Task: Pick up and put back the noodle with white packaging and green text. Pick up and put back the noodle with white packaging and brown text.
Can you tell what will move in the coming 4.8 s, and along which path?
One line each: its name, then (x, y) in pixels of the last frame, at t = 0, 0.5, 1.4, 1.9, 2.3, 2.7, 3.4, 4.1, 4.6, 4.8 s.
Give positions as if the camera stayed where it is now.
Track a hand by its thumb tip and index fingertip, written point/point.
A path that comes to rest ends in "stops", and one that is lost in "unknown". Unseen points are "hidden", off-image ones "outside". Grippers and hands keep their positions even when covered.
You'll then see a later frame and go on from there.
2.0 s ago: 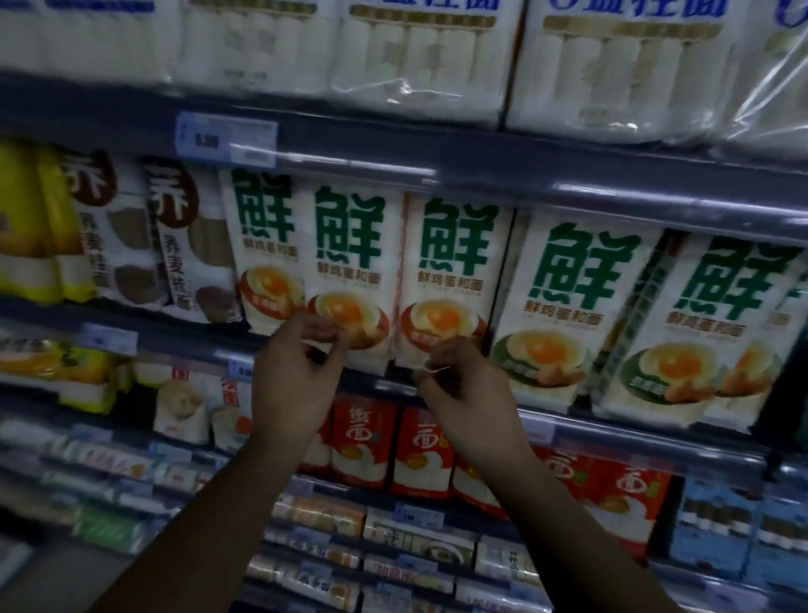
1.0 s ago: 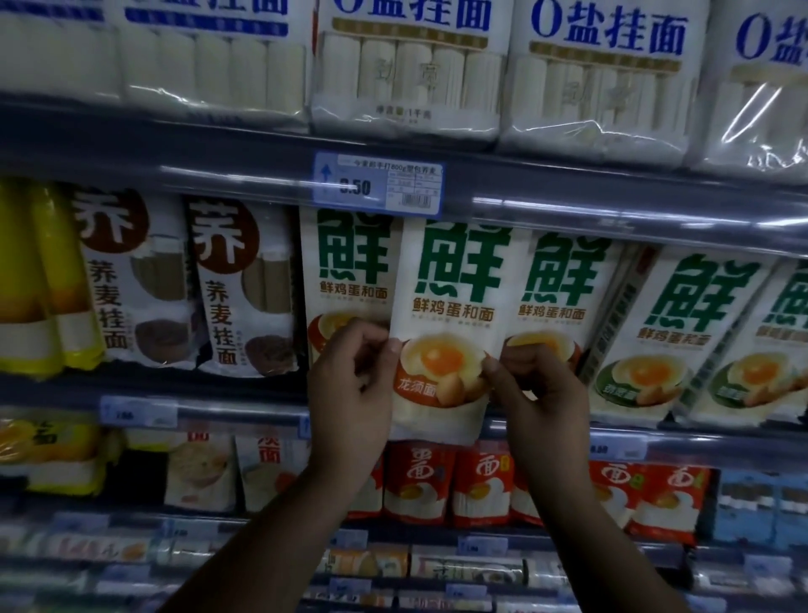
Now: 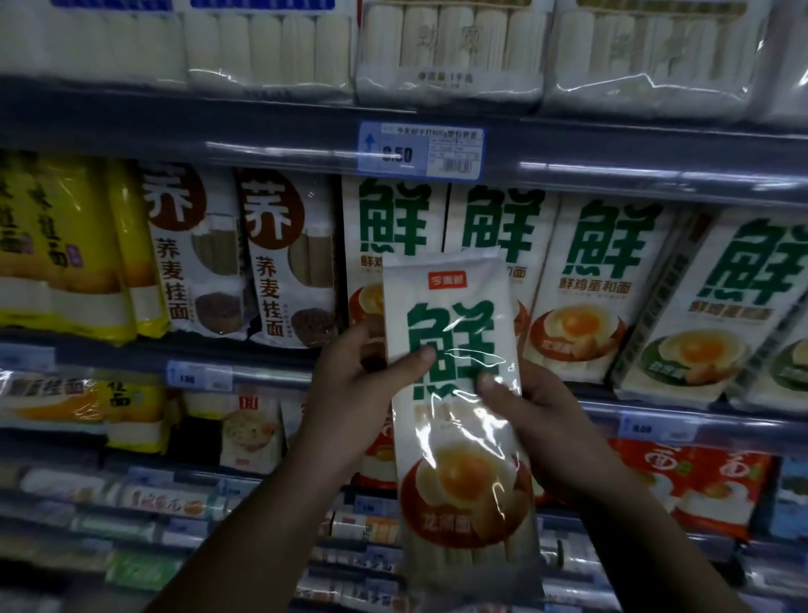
white noodle pack with green text: (460, 423) (479, 457) (518, 398) (496, 354) (495, 325) (483, 285) (497, 281) stops
left hand: (430, 352)/(421, 327) (410, 317)/(413, 314) (504, 387)/(504, 372) (447, 323)/(456, 327) (462, 347)/(457, 320) (450, 302)/(431, 271) (465, 298)/(446, 270) (432, 345)/(429, 327) (272, 318)/(261, 298) (285, 308)/(271, 280)
right hand: (480, 377)/(454, 361) (499, 399)/(468, 392) (576, 346)/(527, 333) (530, 400)/(498, 380) (524, 386)/(517, 343) (515, 306)/(514, 283) (527, 315)/(533, 281) (536, 312)/(548, 305) (366, 348)/(356, 327) (304, 346)/(314, 294)

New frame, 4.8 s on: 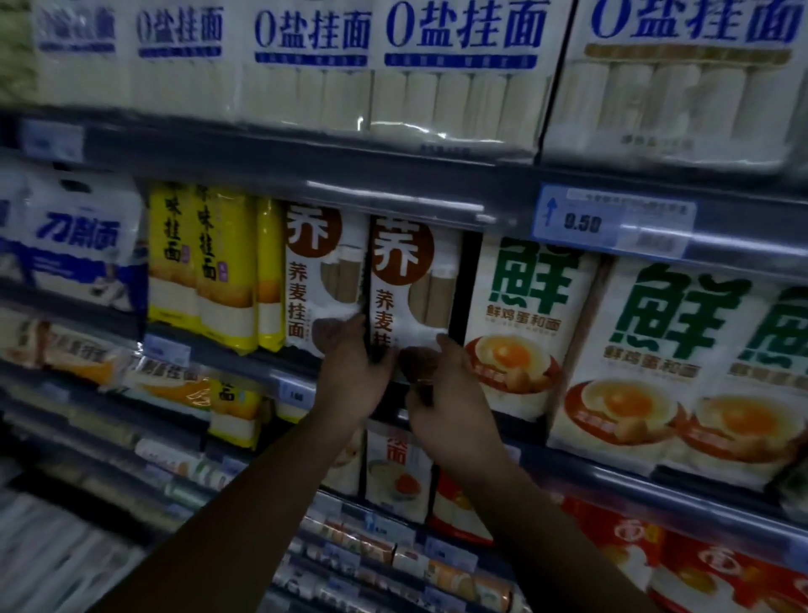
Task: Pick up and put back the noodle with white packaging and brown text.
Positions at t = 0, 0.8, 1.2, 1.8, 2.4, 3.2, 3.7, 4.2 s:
white noodle pack with brown text: (412, 298) (398, 303) (370, 327) (334, 398) (308, 447) (301, 467) (308, 468) (333, 438)
left hand: (397, 345)/(385, 314) (376, 330)/(373, 322) (343, 362)/(348, 347) (323, 396)/(337, 372) (291, 360)/(322, 350) (291, 341)/(286, 339) (296, 314)/(304, 312) (302, 323)/(335, 342)
right hand: (416, 390)/(429, 336) (413, 347)/(427, 325) (411, 371)/(414, 364) (377, 392)/(356, 389) (368, 408)/(348, 411) (357, 408)/(345, 405) (376, 406)/(348, 415) (395, 369)/(373, 377)

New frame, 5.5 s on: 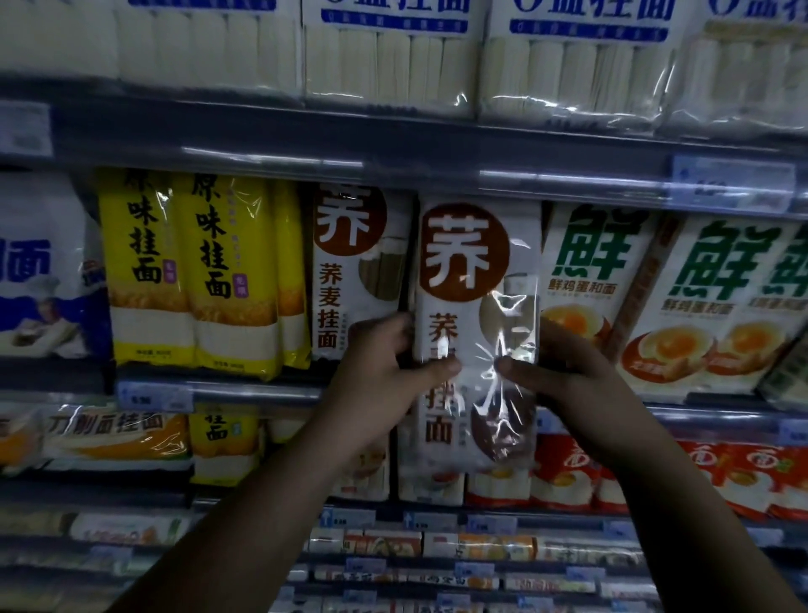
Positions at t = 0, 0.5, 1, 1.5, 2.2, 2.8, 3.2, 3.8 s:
white noodle pack with brown text: (475, 331) (486, 290) stops
white noodle pack with brown text: (360, 269) (360, 269) (360, 269) (356, 275) (346, 280) (312, 297) (304, 343) (398, 506)
left hand: (456, 365)/(445, 330) (466, 313)/(443, 279) (454, 313)/(435, 286) (345, 327)/(318, 296) (322, 320)/(316, 281) (286, 318)/(285, 307) (313, 386)/(316, 361) (351, 535)/(369, 496)
right hand: (501, 361)/(491, 328) (502, 314)/(516, 275) (513, 315)/(529, 288) (394, 337)/(397, 314) (369, 321)/(376, 309) (350, 339)/(352, 326) (349, 347)/(351, 332) (452, 399)/(416, 395)

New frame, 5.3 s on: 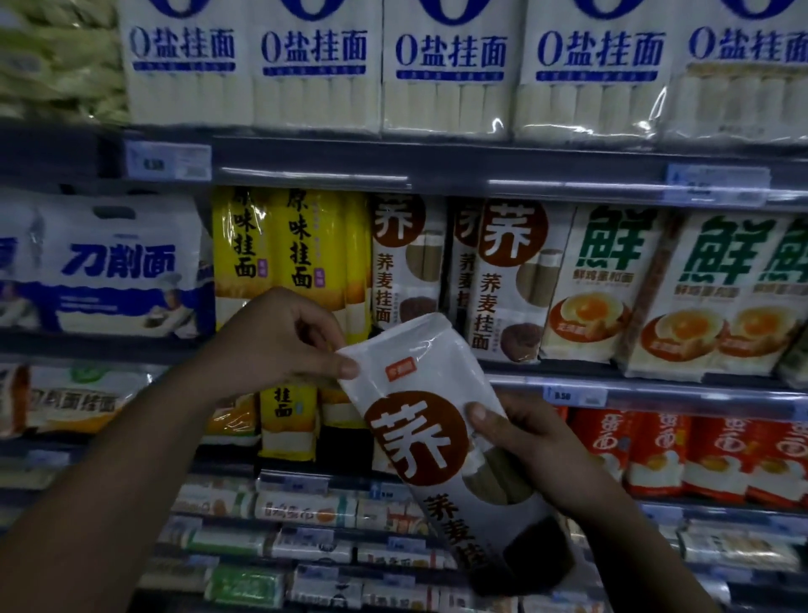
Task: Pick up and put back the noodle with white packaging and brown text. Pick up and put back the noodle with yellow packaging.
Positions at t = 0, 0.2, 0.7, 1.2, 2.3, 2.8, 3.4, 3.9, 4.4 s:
white noodle pack with brown text: (457, 458) (433, 434) (423, 444) (436, 439) (407, 309) (409, 277) (429, 277) stops
left hand: (367, 374)/(350, 362) (364, 310)/(362, 314) (402, 328)/(405, 328) (446, 314)/(442, 314) (391, 325)/(394, 312) (406, 301)/(383, 270) (413, 307)/(391, 260) (293, 317)/(286, 294) (276, 300)/(272, 275)
right hand: (467, 396)/(450, 423) (452, 385)/(438, 403) (432, 389)/(436, 414) (451, 382)/(438, 406) (442, 350)/(438, 345) (435, 299)/(437, 290) (429, 317)/(445, 282) (313, 303)/(337, 291) (312, 285)/(324, 273)

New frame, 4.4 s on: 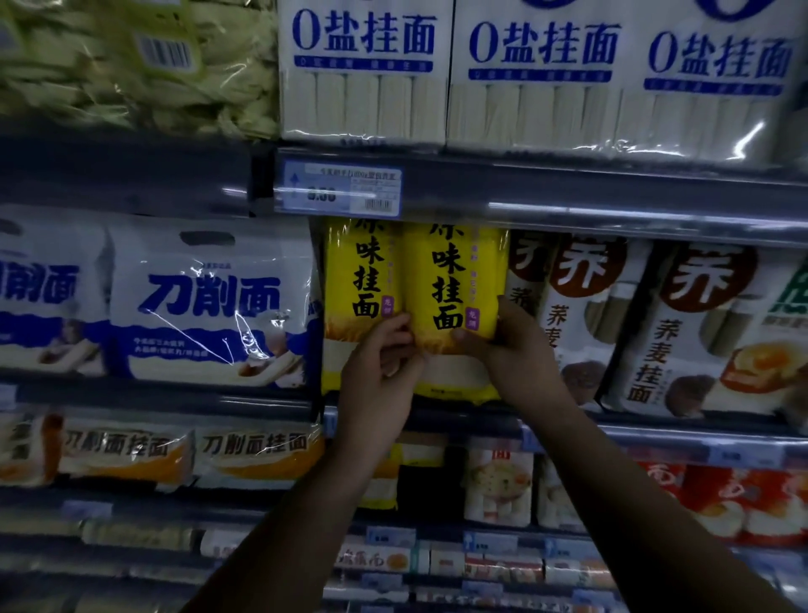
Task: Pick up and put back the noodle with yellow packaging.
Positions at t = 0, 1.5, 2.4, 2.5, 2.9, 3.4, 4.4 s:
yellow noodle pack: (454, 307) outside (512, 456) (501, 428) (483, 380) (476, 311) (476, 314)
left hand: (422, 351)/(409, 318) (493, 421)/(499, 426) (468, 428)/(475, 437) (494, 456)/(470, 424) (458, 374)/(441, 369) (450, 340)/(443, 302) (459, 354)/(445, 322)
right hand: (456, 331)/(464, 314) (578, 583)/(554, 552) (527, 402)/(504, 392) (531, 377)/(508, 366) (500, 434)/(483, 410) (477, 352)/(480, 319) (502, 345)/(514, 338)

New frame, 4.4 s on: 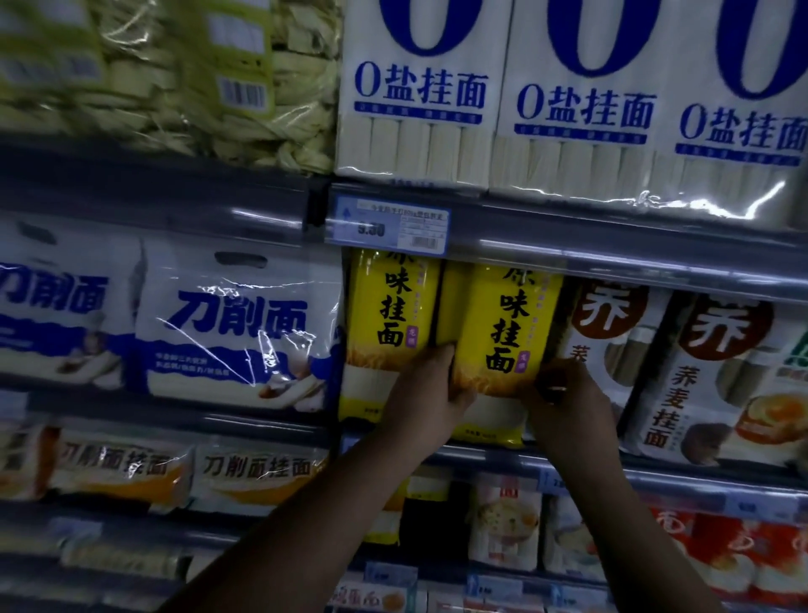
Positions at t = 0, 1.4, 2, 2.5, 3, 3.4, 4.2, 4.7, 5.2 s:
yellow noodle pack: (389, 335) (383, 354) (393, 461) (439, 588) (435, 531) (388, 396) (401, 336) stops
left hand: (482, 389)/(468, 356) (375, 362)/(365, 346) (350, 426)/(356, 415) (322, 423)/(342, 418) (384, 462)/(393, 467) (372, 416)/(380, 402) (378, 360)/(367, 324) (384, 448)/(373, 392) (427, 571)/(414, 487)
right hand: (524, 382)/(535, 376) (393, 379)/(401, 361) (422, 433)/(404, 415) (473, 570)/(446, 530) (469, 494)/(443, 482) (399, 429)/(399, 393) (412, 357)/(423, 331) (474, 429)/(471, 395) (620, 609)/outside

